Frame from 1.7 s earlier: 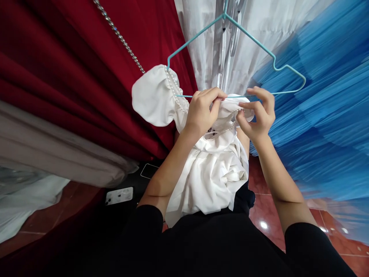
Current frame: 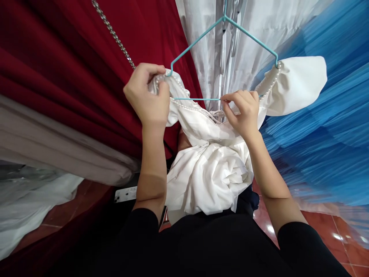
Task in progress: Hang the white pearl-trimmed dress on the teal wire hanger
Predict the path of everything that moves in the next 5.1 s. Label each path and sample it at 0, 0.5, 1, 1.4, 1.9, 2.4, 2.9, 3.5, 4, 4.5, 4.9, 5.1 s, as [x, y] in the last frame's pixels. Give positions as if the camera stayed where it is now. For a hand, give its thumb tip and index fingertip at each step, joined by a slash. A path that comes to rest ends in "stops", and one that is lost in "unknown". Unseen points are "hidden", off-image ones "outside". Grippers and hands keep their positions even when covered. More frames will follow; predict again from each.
white pearl-trimmed dress: [212, 152] [212, 152] [214, 156] [214, 156] [214, 156] [214, 157] [210, 159] [205, 159] [210, 157] [215, 151] stops
left hand: [164, 76]/[162, 71] [153, 101]/[148, 96] [202, 104]/[208, 98] [201, 106]/[207, 101] [198, 102]/[204, 103] [201, 103]/[208, 102] [184, 126]/[180, 120] [166, 56]/[146, 61] [210, 101]/[220, 103] [205, 103]/[215, 104] stops
right hand: [224, 100]/[220, 101] [224, 99]/[219, 101] [224, 103]/[218, 100] [271, 76]/[276, 62] [303, 70]/[297, 64] [234, 105]/[228, 104] [234, 101]/[228, 99] [235, 101]/[228, 100] [234, 106]/[230, 104] [324, 84]/[326, 92] [301, 49]/[303, 64] [305, 36]/[296, 55]

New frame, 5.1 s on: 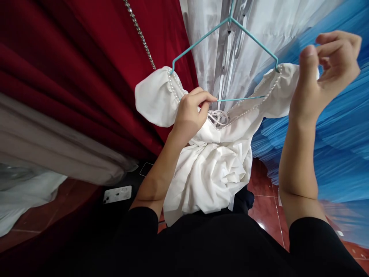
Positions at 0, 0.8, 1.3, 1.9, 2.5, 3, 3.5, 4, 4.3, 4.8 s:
white pearl-trimmed dress: [213, 152] [212, 151] [207, 151] [216, 155] [215, 155] [214, 155] [215, 157] [213, 159] [208, 157] [207, 157]
teal wire hanger: [227, 65] [231, 65] [230, 65] [231, 64] [224, 63] [224, 64] [225, 66] [232, 65] stops
left hand: [206, 102]/[217, 104] [178, 86]/[175, 70] [139, 78]/[136, 78] [205, 105]/[215, 97] [201, 109]/[205, 108] [200, 109]/[204, 108] [202, 109]/[207, 108] [197, 129]/[200, 131] [154, 98]/[147, 103] [180, 59]/[160, 47]
right hand: [312, 46]/[299, 62] [224, 106]/[218, 101] [226, 104]/[220, 100] [224, 108]/[218, 103] [273, 80]/[271, 69] [289, 89]/[291, 90] [231, 107]/[226, 103] [235, 105]/[232, 100] [236, 105]/[234, 100] [238, 105]/[235, 102]

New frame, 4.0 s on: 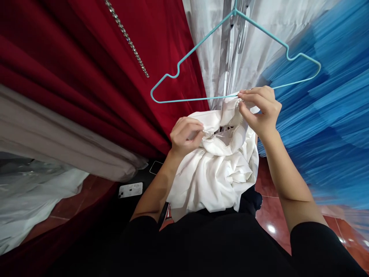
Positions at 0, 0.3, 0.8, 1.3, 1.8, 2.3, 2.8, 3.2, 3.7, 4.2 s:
white pearl-trimmed dress: [217, 159] [212, 157] [210, 157] [217, 157] [218, 150] [219, 152] [217, 151] [212, 151] stops
teal wire hanger: [235, 62] [238, 62] [237, 62] [236, 63] [228, 62] [228, 62] [230, 60] [230, 61] [230, 61] [226, 61]
left hand: [201, 129]/[203, 131] [159, 100]/[153, 105] [180, 60]/[162, 51] [225, 101]/[235, 102] [214, 101]/[226, 102] [215, 102]/[227, 103] [217, 99]/[226, 101] [181, 77]/[170, 64] [146, 71]/[144, 63] [139, 77]/[137, 68]
right hand: [239, 103]/[236, 98] [240, 104]/[238, 98] [242, 104]/[239, 100] [241, 109]/[239, 106] [321, 83]/[322, 79] [291, 54]/[298, 53] [225, 103]/[225, 100] [227, 100]/[222, 98] [231, 102]/[224, 99] [230, 104]/[223, 100]

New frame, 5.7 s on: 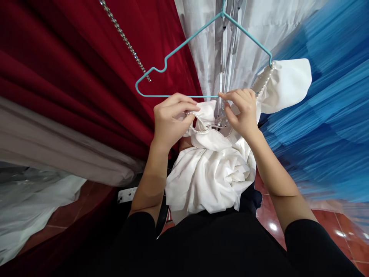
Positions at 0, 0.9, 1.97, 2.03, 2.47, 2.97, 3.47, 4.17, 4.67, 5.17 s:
teal wire hanger: [220, 62] [214, 62] [225, 61] [228, 61] [232, 62] [230, 61] stops
left hand: [191, 111]/[201, 111] [200, 106]/[208, 102] [205, 109]/[216, 102] [204, 111]/[215, 104] [174, 120]/[170, 117] [151, 87]/[150, 83] [150, 77]/[153, 78] [163, 68]/[165, 67] [154, 67]/[161, 54] [204, 79]/[208, 81]
right hand: [227, 104]/[218, 98] [271, 70]/[272, 67] [234, 99]/[229, 98] [236, 98]/[231, 97] [236, 100]/[233, 99] [236, 103]/[234, 102] [236, 103]/[235, 103] stops

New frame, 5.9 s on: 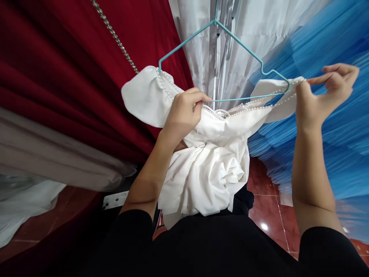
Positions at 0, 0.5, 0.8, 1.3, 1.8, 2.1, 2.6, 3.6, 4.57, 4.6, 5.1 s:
white pearl-trimmed dress: [208, 152] [209, 153] [207, 154] [205, 154] [206, 153] [207, 156] [211, 156] [210, 160] [205, 159] stops
teal wire hanger: [213, 66] [215, 68] [216, 69] [220, 67] [218, 65] [215, 66] [216, 67] [219, 67] [224, 67] stops
left hand: [200, 102]/[213, 104] [200, 103]/[213, 105] [203, 104]/[215, 106] [167, 78]/[158, 73] [142, 96]/[143, 94] [187, 112]/[195, 115] [196, 106]/[203, 104] [197, 107]/[205, 106] [133, 71]/[121, 77] [136, 66]/[123, 73] [206, 92]/[206, 88]
right hand: [297, 84]/[301, 87] [263, 56]/[269, 51] [218, 105]/[215, 100] [221, 103]/[215, 100] [221, 101]/[216, 100] [219, 101]/[213, 98] [259, 79]/[265, 74] [239, 116]/[237, 114] [231, 106]/[229, 106] stops

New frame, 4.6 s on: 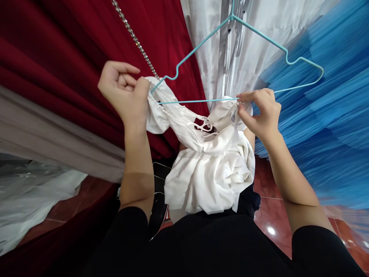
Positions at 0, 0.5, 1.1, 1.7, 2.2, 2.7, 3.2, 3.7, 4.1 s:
white pearl-trimmed dress: [211, 158] [212, 157] [213, 153] [216, 152] [216, 154] [208, 152] [210, 152] [213, 156] [215, 156]
teal wire hanger: [233, 65] [234, 62] [224, 65] [224, 66] [226, 65] [226, 64] [221, 65] [227, 64] [229, 64]
left hand: [148, 67]/[136, 74] [213, 90]/[214, 86] [208, 104]/[222, 104] [210, 106]/[223, 104] [213, 105]/[226, 106] [176, 78]/[172, 69] [146, 91]/[139, 85] [203, 97]/[208, 94] [204, 106]/[212, 103]
right hand: [239, 105]/[237, 104] [238, 107]/[237, 106] [302, 100]/[304, 100] [289, 63]/[293, 61] [230, 106]/[226, 102] [226, 102]/[219, 99] [228, 103]/[218, 99] [229, 103]/[221, 99] [267, 80]/[274, 69]

